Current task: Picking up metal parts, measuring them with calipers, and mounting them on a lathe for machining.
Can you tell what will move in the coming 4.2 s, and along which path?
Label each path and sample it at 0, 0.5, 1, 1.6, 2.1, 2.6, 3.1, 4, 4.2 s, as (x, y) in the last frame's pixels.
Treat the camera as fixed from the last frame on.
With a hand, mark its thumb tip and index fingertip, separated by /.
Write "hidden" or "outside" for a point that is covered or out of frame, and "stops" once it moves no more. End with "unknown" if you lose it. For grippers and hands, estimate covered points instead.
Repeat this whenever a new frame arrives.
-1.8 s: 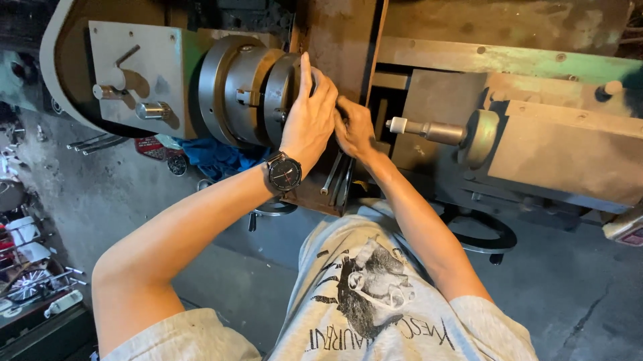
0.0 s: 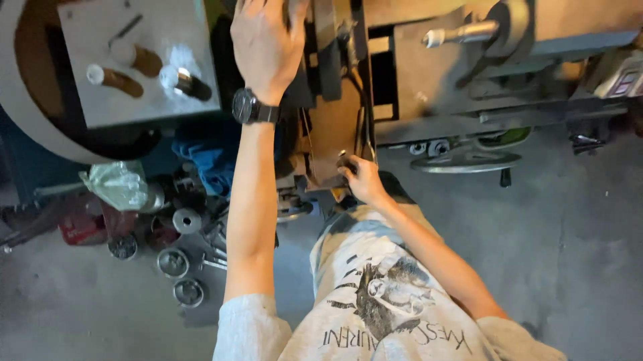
round steel lathe chuck with mounted fixture: (301, 50) (297, 53) (288, 57) (285, 54) (285, 54) (288, 53) (284, 56) (287, 51) (287, 50)
small silver combination wrench: (344, 160) (352, 69) (350, 72) (364, 64) (351, 64) (353, 74) (367, 74) (359, 79) (350, 125)
left hand: outside outside (255, 4)/outside (269, 89)/(235, 72) (272, 25)/outside (259, 34)/(228, 16) (268, 96)/(235, 85) (264, 50)/(228, 27) (263, 51)/(228, 28)
right hand: (341, 167)/(339, 167) (359, 96)/(357, 64) (351, 105)/(353, 69) (362, 88)/(361, 52) (356, 100)/(352, 67) (352, 102)/(349, 72) (363, 90)/(362, 64) (353, 93)/(355, 74) (346, 117)/(354, 114)

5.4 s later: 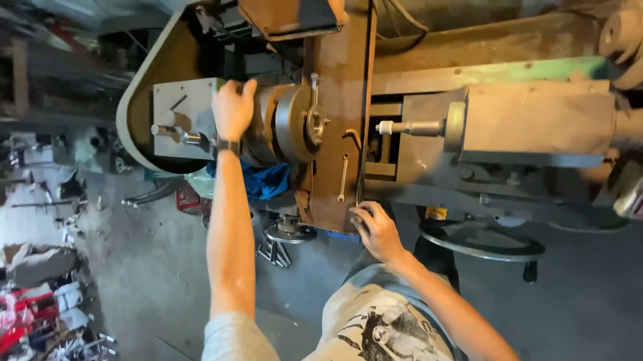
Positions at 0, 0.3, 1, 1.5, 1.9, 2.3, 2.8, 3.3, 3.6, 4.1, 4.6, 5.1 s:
dark metal rod: (358, 193) (358, 193) (358, 201) (331, 82) (318, 64) (321, 69) (365, 203) (380, 215) (380, 214) (383, 217) (390, 210) (394, 216)
left hand: (254, 81)/(242, 88) (272, 174)/(260, 170) (268, 176)/(258, 170) (242, 103)/(234, 98) (242, 103)/(231, 97) (243, 104)/(232, 99) (246, 93)/(238, 90) (257, 179)/(245, 174) (257, 87)/(249, 83) (241, 142)/(225, 134) (236, 131)/(228, 122) (246, 95)/(241, 96)
right hand: (355, 217)/(352, 212) (349, 209)/(351, 204) (351, 212)/(355, 203) (322, 77)/(328, 91) (310, 35)/(321, 49) (310, 52)/(321, 66) (358, 204)/(359, 207) (370, 214)/(378, 228) (369, 214)/(376, 227) (376, 219)/(375, 221) (381, 212)/(381, 217) (385, 219)/(389, 229)

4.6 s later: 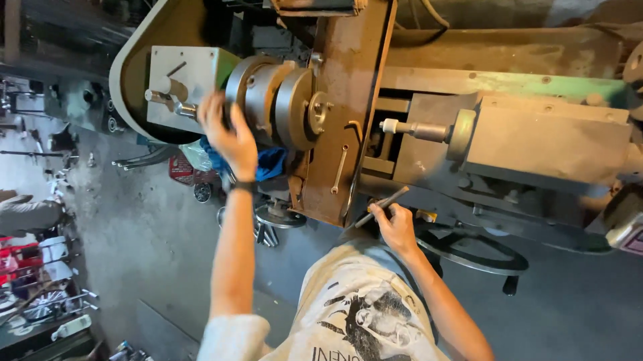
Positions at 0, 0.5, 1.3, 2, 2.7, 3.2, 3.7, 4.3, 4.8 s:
dark metal rod: (382, 206) (385, 212) (373, 207) hidden hidden (365, 164) (359, 206) (361, 202) hidden
left hand: (231, 106)/(223, 96) (245, 68)/(240, 69) (246, 68)/(236, 54) (299, 106)/(295, 85) (301, 98)/(299, 94) (262, 51)/(258, 46) (240, 114)/(225, 105) (223, 131)/(215, 122) unknown
right hand: (373, 206)/(372, 211) (376, 214)/(379, 225) (368, 206)/(372, 219) unknown

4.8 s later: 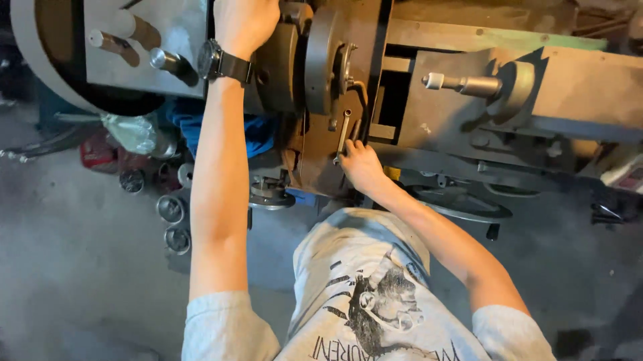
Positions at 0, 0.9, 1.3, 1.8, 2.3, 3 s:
round steel lathe chuck with mounted fixture: (301, 58) (293, 62) (285, 64) (287, 62) (274, 63) (276, 63)
small silver combination wrench: (342, 137) (358, 113) (344, 87) (349, 83) (362, 85) (346, 91)
right hand: (353, 167)/(348, 161) (359, 109)/(365, 99) (339, 95)/(345, 81) (348, 92)/(353, 82) (353, 86)/(361, 80) (341, 91)/(347, 90)

